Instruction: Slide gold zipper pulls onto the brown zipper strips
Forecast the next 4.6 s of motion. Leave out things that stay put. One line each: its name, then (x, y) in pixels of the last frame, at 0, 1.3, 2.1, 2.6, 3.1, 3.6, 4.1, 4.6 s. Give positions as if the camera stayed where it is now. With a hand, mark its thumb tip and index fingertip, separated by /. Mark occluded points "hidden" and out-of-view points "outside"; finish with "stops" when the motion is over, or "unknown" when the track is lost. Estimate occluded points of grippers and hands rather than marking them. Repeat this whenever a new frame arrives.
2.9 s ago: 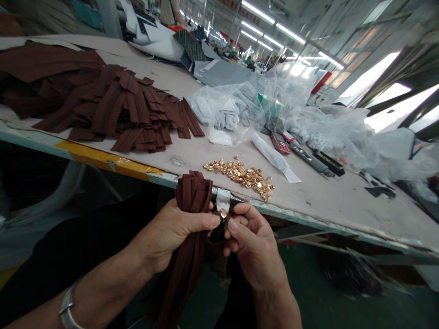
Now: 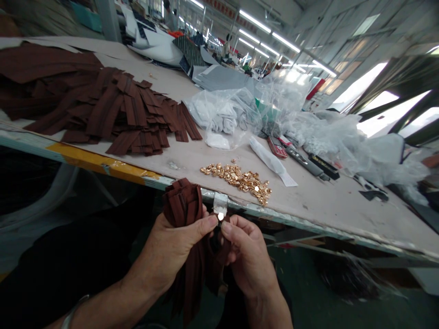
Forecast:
large bundle of brown zipper strips: (185, 236) (182, 240) (174, 229) (176, 235) (178, 243) (190, 267) (190, 264) (190, 262)
small bunch of brown zipper strips: (217, 256) (215, 236) (209, 175) (225, 190) (215, 270) (222, 272) (237, 231) (253, 245)
gold zipper pull: hidden hidden hidden hidden hidden (216, 225) (216, 215) (221, 216)
left hand: (217, 215)/(208, 217) (216, 220)/(205, 218) (205, 230)/(194, 223) unknown
right hand: (223, 224)/(228, 240) (235, 180)/(236, 187) (203, 173)/(210, 182) (202, 185)/(203, 193) (220, 256)/(200, 241) (227, 239)/(213, 226) (223, 221)/(217, 214) (227, 230)/(226, 237)

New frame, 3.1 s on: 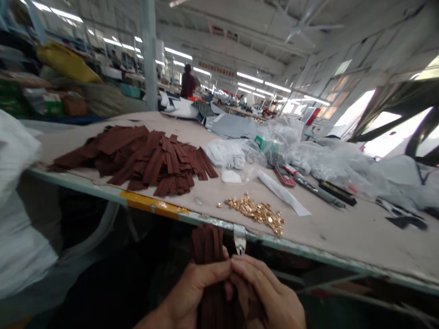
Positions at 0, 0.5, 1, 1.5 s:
large bundle of brown zipper strips: (209, 272) (220, 299) (220, 296) (220, 293)
small bunch of brown zipper strips: (244, 297) (250, 303) (258, 263) (274, 275)
gold zipper pull: hidden (239, 256) (238, 246) (242, 247)
left hand: (233, 265)/(230, 264) (241, 266)/(239, 264) (244, 270)/(238, 267) (246, 281)/(240, 266)
right hand: (246, 285)/(229, 268) (250, 271)/(237, 257) (244, 253)/(238, 245) (249, 260)/(249, 268)

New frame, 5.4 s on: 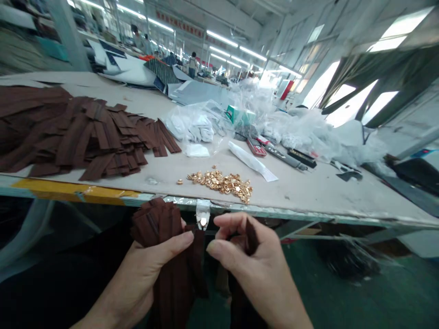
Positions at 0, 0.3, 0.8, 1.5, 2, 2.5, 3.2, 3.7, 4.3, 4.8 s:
large bundle of brown zipper strips: (166, 256) (171, 264) (167, 250) (172, 244) (173, 239) (170, 239) stops
small bunch of brown zipper strips: (246, 245) (228, 254) (228, 245) (221, 245) (223, 241) (227, 234) (226, 241) (227, 241) (231, 220) (219, 189)
left hand: (193, 233)/(183, 224) (200, 242)/(193, 235) (194, 228)/(184, 234) (202, 227)/(198, 227) (202, 221)/(194, 223) (200, 221)/(189, 219) (200, 224)/(191, 219) (200, 225)/(190, 221) (201, 223)/(190, 218) (199, 223)/(188, 218)
right hand: (207, 245)/(214, 228) (200, 248)/(199, 250) (211, 231)/(213, 245) (205, 231)/(213, 239) (205, 223)/(215, 233) (208, 215)/(213, 230) (204, 229)/(213, 242) (203, 229)/(214, 240) (206, 215)/(212, 225) (212, 185)/(216, 193)

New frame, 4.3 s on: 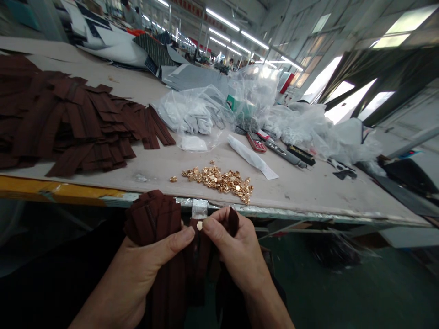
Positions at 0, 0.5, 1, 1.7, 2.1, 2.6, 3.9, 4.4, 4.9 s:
large bundle of brown zipper strips: (161, 249) (160, 251) (163, 255) (138, 266) (148, 267) (149, 266) (165, 268) (165, 267) (162, 255)
small bunch of brown zipper strips: (232, 227) (219, 190) (205, 223) (191, 177) (226, 248) (220, 248) (227, 264) (224, 265) (226, 253)
gold zipper pull: (174, 179) (174, 179) (174, 179) (186, 210) (197, 235) (195, 231) (200, 225) stops
left hand: (198, 231)/(185, 223) (195, 230)/(182, 223) (203, 249)/(195, 238) (176, 241)/(171, 239) (186, 243)/(181, 243) (187, 245)/(181, 242) (193, 246)/(184, 239) (191, 250)/(187, 240) (196, 239)/(193, 233)
right hand: (204, 221)/(210, 231) (211, 185)/(215, 195) (197, 201)/(194, 227) (178, 183)/(181, 195) (201, 244)/(198, 243) (199, 234)/(194, 237) (201, 257)/(199, 262) (194, 259)/(199, 262) (206, 237)/(215, 250)

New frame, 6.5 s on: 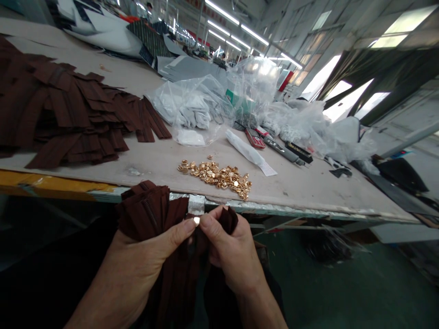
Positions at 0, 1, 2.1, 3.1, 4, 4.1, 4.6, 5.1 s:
large bundle of brown zipper strips: (159, 238) (164, 251) (147, 267) (151, 270) (152, 269) (153, 269) (152, 268) (146, 253)
small bunch of brown zipper strips: (226, 224) (200, 207) (208, 270) (225, 253) (213, 301) (207, 316) (223, 264) (220, 261)
left hand: (199, 217)/(189, 206) (203, 246)/(191, 228) (182, 247)/(170, 270) (188, 259)/(180, 270) (188, 246)/(174, 236) (190, 243)/(175, 235) (190, 245)/(173, 232) (188, 232)/(169, 224)
right hand: (200, 216)/(206, 230) (175, 199)/(185, 213) (201, 246)/(183, 233) (187, 247)/(197, 221) (199, 270)/(185, 271) (191, 281)/(177, 281) (191, 253)/(197, 264) (204, 237)/(218, 242)

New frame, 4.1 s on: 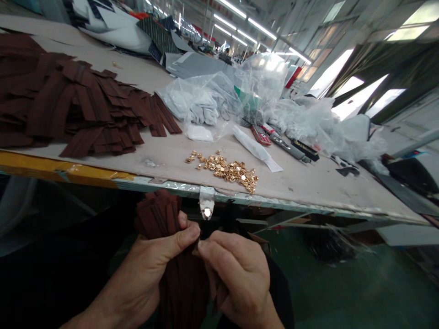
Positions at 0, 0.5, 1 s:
large bundle of brown zipper strips: (170, 249) (170, 247) (164, 234)
small bunch of brown zipper strips: (219, 288) (233, 247) (229, 245)
left hand: (202, 228)/(188, 222) (203, 228)/(186, 218) (201, 218)/(183, 211)
right hand: (205, 259)/(193, 259) (204, 236)/(209, 246) (215, 223)/(227, 229)

